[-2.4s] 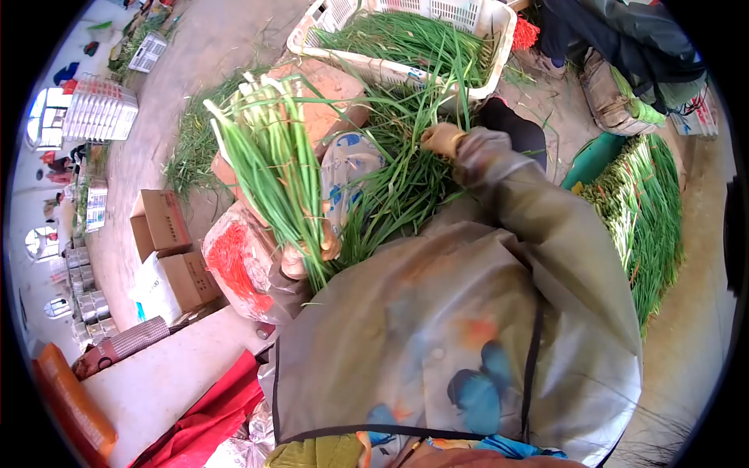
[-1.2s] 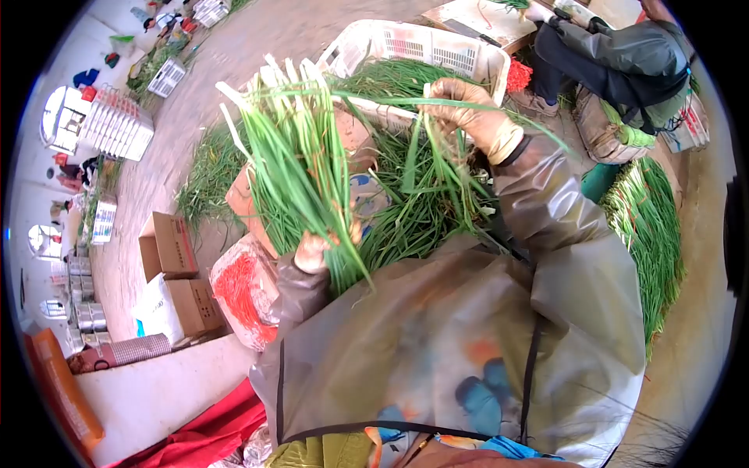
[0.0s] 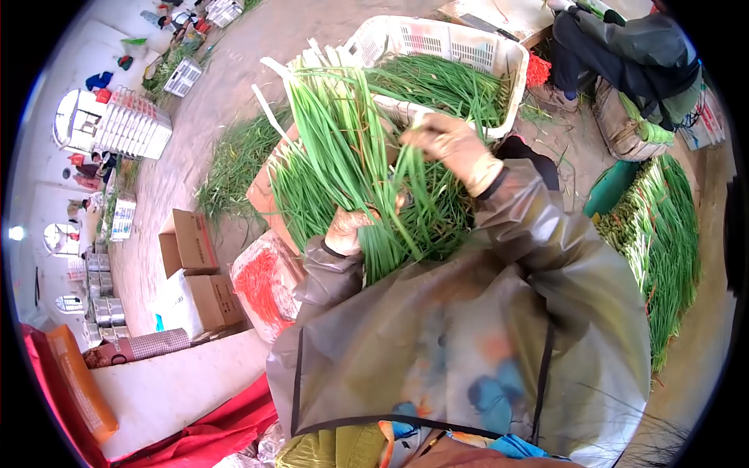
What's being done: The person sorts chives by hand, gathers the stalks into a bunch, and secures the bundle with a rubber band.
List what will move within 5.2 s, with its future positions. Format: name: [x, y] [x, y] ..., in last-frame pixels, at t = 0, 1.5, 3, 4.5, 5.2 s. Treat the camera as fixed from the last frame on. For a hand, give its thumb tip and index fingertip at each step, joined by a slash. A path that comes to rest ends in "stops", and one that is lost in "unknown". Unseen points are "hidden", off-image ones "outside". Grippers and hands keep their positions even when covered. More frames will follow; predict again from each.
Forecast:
bunch of chives with white stems: [345, 158] [371, 186] [348, 198] [375, 193] [382, 193]
thick bunch of sorted chives: [415, 187] [470, 151] [410, 186] [446, 163] [447, 187]
left hand: [365, 221]/[376, 190] [381, 267]/[384, 238] [335, 204]/[363, 182] [370, 183]/[398, 178] [381, 213]/[399, 193]
right hand: [411, 136]/[411, 134] [441, 90]/[443, 81] [388, 158]/[380, 148] [424, 122]/[417, 123] [413, 164]/[411, 162]

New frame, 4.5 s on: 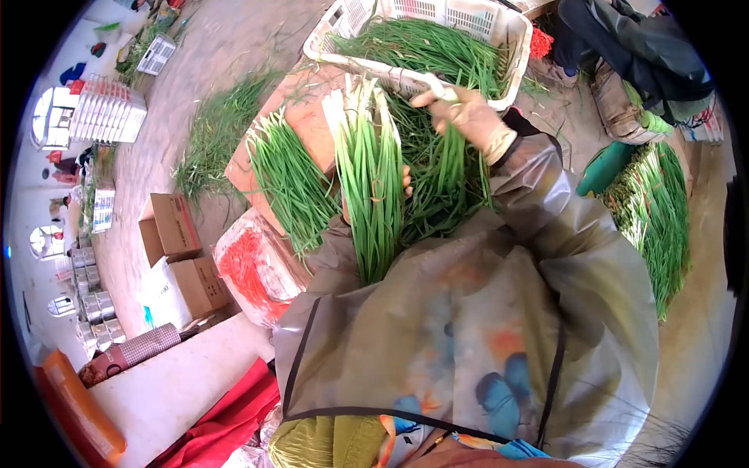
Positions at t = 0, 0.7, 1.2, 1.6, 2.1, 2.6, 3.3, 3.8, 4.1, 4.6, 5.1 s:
bunch of chives with white stems: [370, 175] [378, 177] [357, 187] [359, 185] [364, 185] [357, 186] [368, 178] [365, 179] [360, 180] [371, 176] [355, 186]
thick bunch of sorted chives: [453, 146] [452, 172] [446, 164] [442, 160] [427, 186] [455, 149] [439, 169] [468, 149] [442, 164] [427, 167] [455, 145]
left hand: [364, 166]/[395, 158] [377, 200]/[396, 176] [357, 196]/[376, 167] [356, 196]/[375, 168] [357, 193]/[378, 172] [340, 198]/[365, 173] [364, 193]/[387, 170] [360, 195]/[379, 173] [356, 191]/[371, 173] [363, 186]/[386, 171] [336, 186]/[357, 174]
right hand: [430, 100]/[420, 99] [415, 146]/[411, 142] [422, 122]/[417, 112] [412, 110]/[408, 114] [380, 154]/[382, 140] [468, 73]/[477, 74] [388, 137]/[392, 118] [437, 90]/[443, 87] [397, 118]/[399, 117] [383, 125]/[388, 126] [440, 93]/[438, 91]

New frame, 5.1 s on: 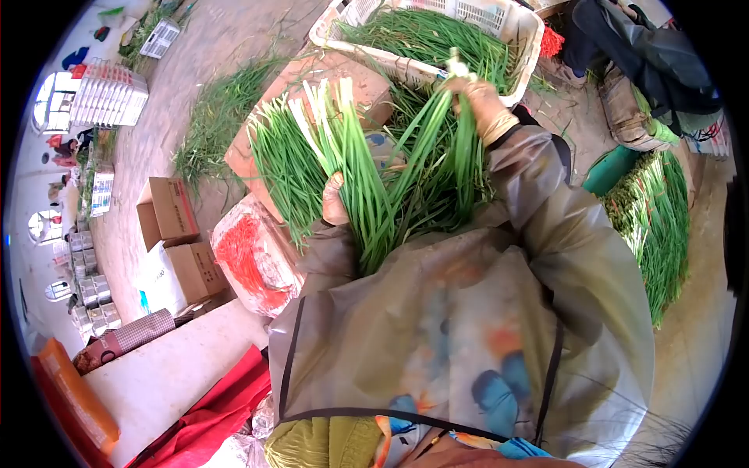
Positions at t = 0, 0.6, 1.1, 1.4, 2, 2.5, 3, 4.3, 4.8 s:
bunch of chives with white stems: [356, 175] [347, 170] [369, 163] [372, 161] [349, 160] [382, 144] [387, 137] [372, 150] [350, 160]
thick bunch of sorted chives: [460, 138] [470, 141] [462, 135] [443, 144] [418, 162] [451, 147] [456, 137] [480, 138] [479, 104]
left hand: [336, 175]/[358, 163] [332, 171]/[360, 150] [371, 186]/[386, 165] [372, 182]/[387, 155] [364, 176]/[366, 159] [389, 159]/[399, 137] [400, 155]/[403, 129] [362, 163]/[388, 140] [342, 169]/[372, 137]
right hand: [447, 85]/[445, 83] [438, 92]/[430, 80] [428, 81]/[434, 74] [405, 104]/[409, 99] [419, 112]/[426, 97] [431, 104]/[427, 85] [439, 90]/[443, 76] [461, 63]/[450, 65] [492, 20]/[500, 18]

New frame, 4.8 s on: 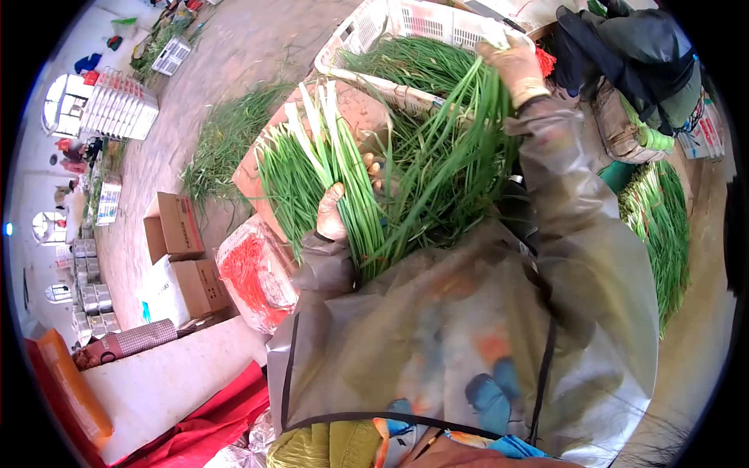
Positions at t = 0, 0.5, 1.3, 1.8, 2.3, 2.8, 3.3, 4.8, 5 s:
bunch of chives with white stems: [348, 181] [370, 177] [375, 182] [377, 180] [314, 198] [358, 179] [361, 184] [340, 182] [342, 180]
thick bunch of sorted chives: [468, 129] [436, 165] [446, 170] [434, 175] [471, 138] [429, 176] [460, 160] [465, 157] [438, 171]
left hand: [340, 190]/[368, 161] [360, 189]/[391, 168] [385, 201]/[384, 174] [383, 201]/[386, 177] [326, 198]/[323, 183] [360, 189]/[373, 166] [376, 202]/[376, 176] [341, 187]/[352, 165] [339, 188]/[363, 168]
right hand: [478, 47]/[486, 45] [397, 111]/[397, 110] [423, 140]/[413, 132] [392, 128]/[395, 118] [482, 62]/[477, 60] [393, 132]/[391, 108] [467, 83]/[453, 79] [461, 81]/[451, 81] [431, 112]/[415, 106]

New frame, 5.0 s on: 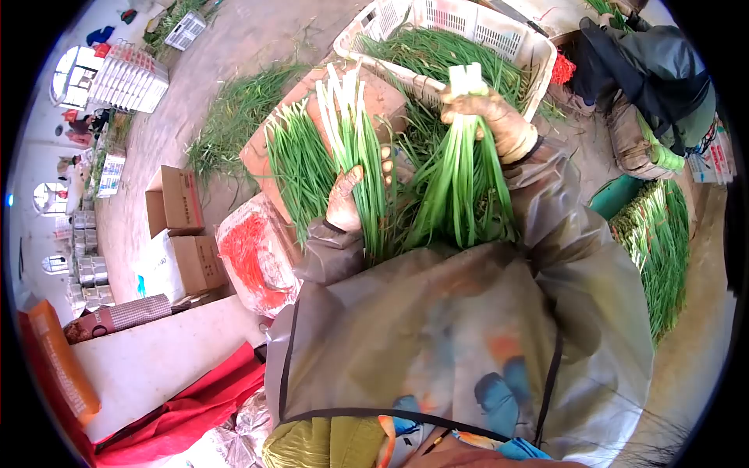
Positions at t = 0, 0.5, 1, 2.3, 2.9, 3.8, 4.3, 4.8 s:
bunch of chives with white stems: [359, 161] [372, 165] [374, 154] [388, 150] [362, 152] [373, 163] [395, 159] [445, 171]
thick bunch of sorted chives: [461, 161] [444, 175] [445, 175] [445, 192] [440, 188] [487, 162] [457, 151] outside
left hand: [357, 169]/[381, 152] [361, 167]/[391, 150] [384, 160]/[384, 146] [404, 154]/[392, 125] [372, 144]/[368, 136] [383, 167]/[383, 149] [405, 173]/[404, 152] [448, 197]/[447, 178]
right hand: [460, 101]/[444, 94] [409, 120]/[408, 114] [417, 121]/[416, 114] [405, 148]/[413, 152] [407, 147]/[412, 151] [482, 97]/[482, 94] [429, 95]/[423, 89] unknown

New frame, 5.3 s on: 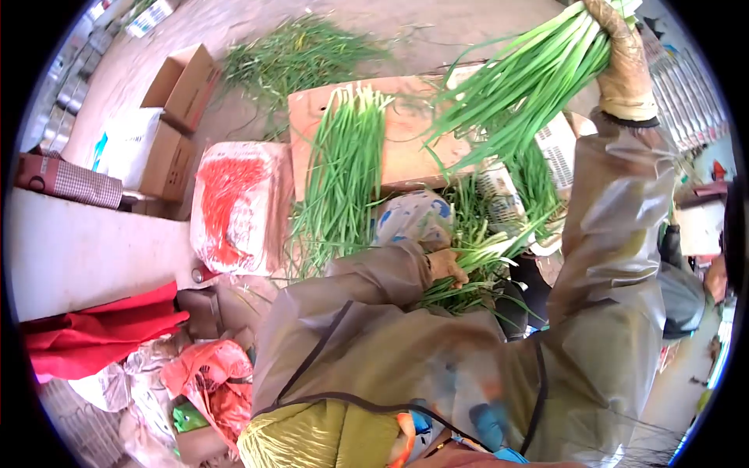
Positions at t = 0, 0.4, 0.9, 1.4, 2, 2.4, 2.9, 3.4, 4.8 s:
bunch of chives with white stems: [477, 257] [448, 272] [463, 241] [472, 221] [484, 245] [487, 265] [487, 264] [488, 274] [395, 207]
thick bunch of sorted chives: [538, 70] [339, 157] stops
small bunch of chives: hidden hidden hidden hidden [500, 266] [502, 285] [502, 286] [505, 291] [581, 274]
left hand: [467, 279]/[471, 267] [458, 273]/[466, 258] [460, 256]/[466, 244] [477, 213]/[484, 222] [489, 250]/[490, 238] [497, 262]/[498, 257] [497, 267]/[503, 256] [497, 271]/[508, 249] [408, 204]/[408, 197]
right hand: [614, 6]/outside [340, 79]/[338, 85] [392, 75]/[397, 70] [502, 215]/[493, 210] [514, 249]/[507, 239] [518, 247]/[512, 241] [520, 253]/[523, 233] [520, 257]/[516, 248] [631, 255]/[626, 241]

